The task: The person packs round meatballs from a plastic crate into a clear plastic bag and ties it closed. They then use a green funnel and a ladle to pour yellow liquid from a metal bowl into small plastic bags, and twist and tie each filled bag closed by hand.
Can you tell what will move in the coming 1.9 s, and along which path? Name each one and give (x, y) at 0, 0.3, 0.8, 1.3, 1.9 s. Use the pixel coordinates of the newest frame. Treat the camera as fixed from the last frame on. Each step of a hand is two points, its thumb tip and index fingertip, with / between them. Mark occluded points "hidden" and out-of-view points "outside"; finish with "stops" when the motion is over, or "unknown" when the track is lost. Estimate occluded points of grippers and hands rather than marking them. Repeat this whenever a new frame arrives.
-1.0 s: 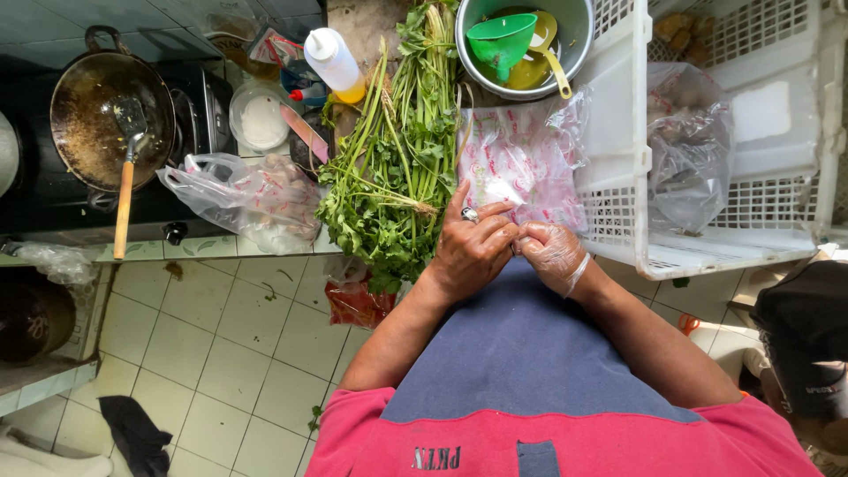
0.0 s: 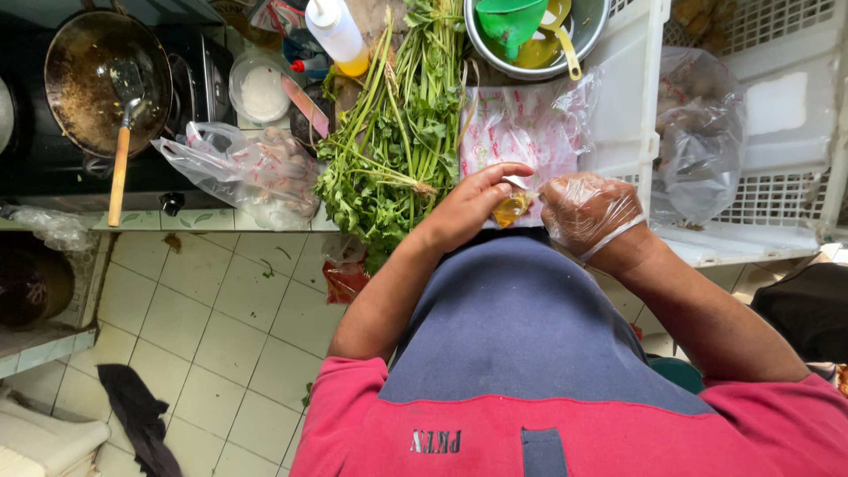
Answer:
small plastic bag of yellow liquid: (511, 207) (522, 208) (541, 209) (560, 211) outside
left hand: (514, 188)/(533, 169) (537, 211)/(542, 190) (549, 209)/(548, 194) (559, 202)/(561, 187) outside
right hand: (546, 208)/(550, 197) (548, 210)/(555, 206) (560, 214)/(546, 221) (561, 205)/(554, 216) (669, 196)/(675, 196)

